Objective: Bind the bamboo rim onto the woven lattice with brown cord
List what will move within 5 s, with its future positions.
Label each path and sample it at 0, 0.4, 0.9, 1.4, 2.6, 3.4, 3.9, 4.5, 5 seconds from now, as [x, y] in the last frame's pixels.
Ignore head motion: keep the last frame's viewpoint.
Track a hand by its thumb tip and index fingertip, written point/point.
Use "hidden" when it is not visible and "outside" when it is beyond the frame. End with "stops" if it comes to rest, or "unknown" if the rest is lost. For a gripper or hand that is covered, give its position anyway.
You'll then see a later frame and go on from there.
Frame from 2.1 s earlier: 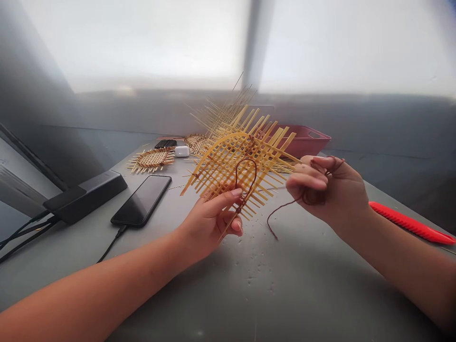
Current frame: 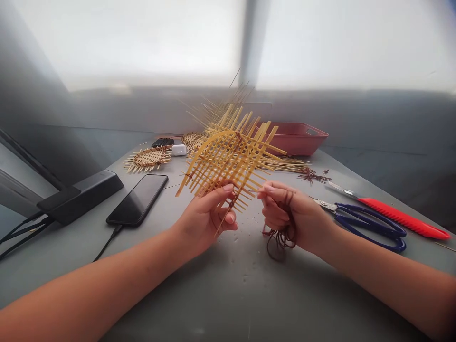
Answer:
woven bamboo lattice with rim: [227, 160] [218, 157] [229, 159] [254, 185] [253, 184] [252, 171] [219, 148] [224, 153] [229, 157]
brown cord: [279, 236] [279, 232] [279, 227] [269, 212] [279, 232] [270, 264] [249, 264] [272, 268] [268, 268]
left hand: [235, 187]/[231, 186] [229, 183]/[227, 182] [239, 190]/[236, 190] [264, 218]/[258, 221] [271, 217]/[257, 216] [262, 209]/[254, 209] [230, 182]/[223, 182] [233, 186]/[225, 187] [237, 189]/[230, 189]
right hand: [262, 189]/[266, 200] [254, 197]/[257, 202] [272, 214]/[272, 222] [288, 203]/[275, 215] [271, 211]/[267, 226] [267, 239]/[241, 233] [289, 291]/[251, 271] [268, 216]/[274, 226] [254, 235]/[244, 246]

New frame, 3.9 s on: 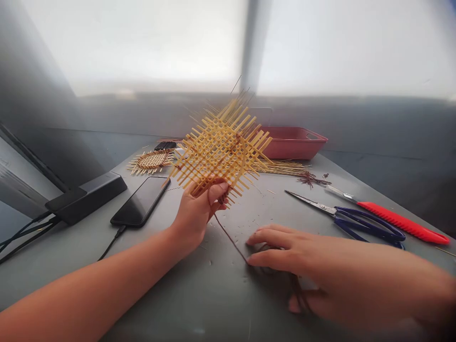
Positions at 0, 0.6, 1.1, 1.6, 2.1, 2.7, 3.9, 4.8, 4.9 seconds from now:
woven bamboo lattice with rim: [221, 152] [225, 156] [231, 160] [245, 177] [243, 176] [247, 179] [256, 172] [244, 165] [245, 165]
brown cord: [249, 263] [272, 268] [268, 266] [270, 265] [271, 266] [270, 265] [265, 261] stops
left hand: [231, 184]/[225, 184] [234, 188]/[227, 188] [238, 191]/[231, 191] [250, 205]/[247, 205] [251, 205]/[247, 204] [251, 208]/[249, 205] [256, 208]/[259, 203] [245, 199]/[248, 201] [246, 198]/[248, 197]
right hand: [288, 289]/[251, 270] [268, 218]/[273, 227] [254, 235]/[245, 245] [267, 208]/[262, 211] [271, 209]/[258, 213] [260, 213]/[255, 215] [255, 212]/[260, 222] [254, 203]/[258, 206] [257, 198]/[260, 201]

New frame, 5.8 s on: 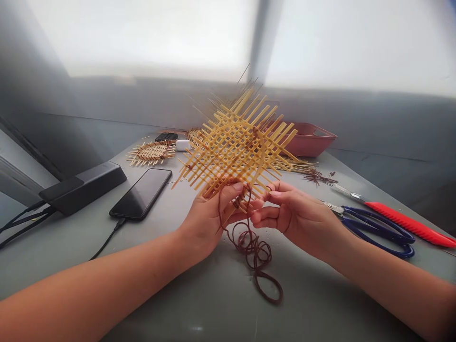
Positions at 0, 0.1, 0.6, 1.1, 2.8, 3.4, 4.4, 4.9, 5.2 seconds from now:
woven bamboo lattice with rim: [235, 150] [232, 150] [237, 150] [241, 153] [251, 157] [252, 157] [251, 158] stops
brown cord: [254, 250] [255, 250] [245, 245] [240, 243] [231, 243] [229, 248] [233, 234] [233, 230] [236, 223]
left hand: [247, 184]/[243, 184] [245, 183]/[240, 183] [248, 184]/[244, 187] [249, 185]/[247, 190] [252, 196]/[247, 199] stops
right hand: [266, 195]/[273, 199] [266, 196]/[271, 200] [274, 190]/[276, 187] [287, 172]/[304, 177] [283, 162]/[285, 166] [268, 188]/[287, 198] [271, 177]/[285, 198] [292, 165]/[309, 190] [275, 193]/[289, 198]

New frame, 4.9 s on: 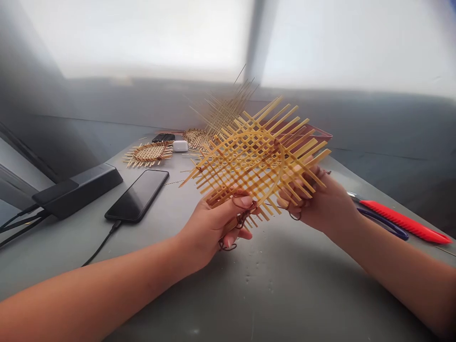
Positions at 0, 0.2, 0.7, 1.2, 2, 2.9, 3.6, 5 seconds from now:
woven bamboo lattice with rim: [253, 161] [253, 163] [252, 159] [270, 164] [246, 156] [253, 161] [253, 160] [262, 164]
brown cord: [234, 233] [237, 226] [253, 215] [255, 220] [272, 213] [267, 238] [266, 244] [290, 215]
left hand: [255, 198]/[247, 201] [255, 197]/[250, 201] [252, 197]/[248, 196] [258, 207]/[259, 210] [247, 191]/[248, 194] [255, 199]/[253, 204] [256, 198]/[250, 199] [258, 200]/[254, 204]
right hand: [292, 167]/[310, 191] [276, 195]/[289, 200] [283, 170]/[283, 186] [296, 170]/[306, 193] [269, 183]/[270, 204] [248, 252]/[265, 242] [247, 249]/[254, 246] [266, 216]/[271, 217]

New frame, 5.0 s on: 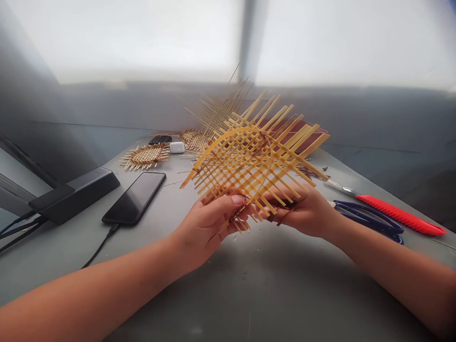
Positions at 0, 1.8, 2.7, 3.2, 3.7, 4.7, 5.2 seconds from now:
woven bamboo lattice with rim: [251, 161] [246, 157] [210, 134] [198, 130] [191, 130] [179, 130] [190, 130]
brown cord: [279, 211] hidden [260, 190] [244, 193] [245, 192] [266, 202] [272, 219]
left hand: [247, 196]/[244, 201] [248, 199]/[253, 196] [220, 169]/[219, 166] [210, 158]/[208, 158] [205, 158]/[202, 157] [200, 157]/[198, 156] [207, 160]/[205, 159]

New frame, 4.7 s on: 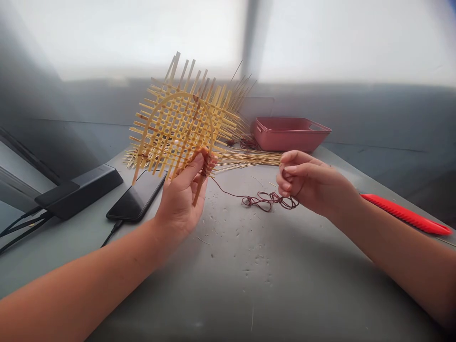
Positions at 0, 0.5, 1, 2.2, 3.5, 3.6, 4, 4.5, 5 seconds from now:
woven bamboo lattice with rim: [182, 126] [193, 127] [204, 128] [227, 152] [242, 171] [242, 171] [240, 169] [247, 154] [259, 160]
brown cord: [269, 199] [275, 216] [273, 216] [272, 225] [273, 231] [273, 231] [271, 235] [270, 229] [271, 230]
left hand: [204, 154]/[202, 153] [210, 157]/[209, 156] [219, 162]/[220, 161] [234, 179]/[234, 178] [253, 196]/[249, 199] [253, 196]/[249, 199] [250, 193]/[248, 193] [246, 190]/[250, 190] [254, 198]/[261, 195]
right hand: [284, 169]/[285, 165] [267, 181]/[270, 184] [269, 195]/[263, 200] [291, 172]/[293, 174] [272, 199]/[259, 201] [272, 201]/[259, 203] [262, 211]/[243, 201] [277, 174]/[283, 179] [267, 198]/[271, 207]

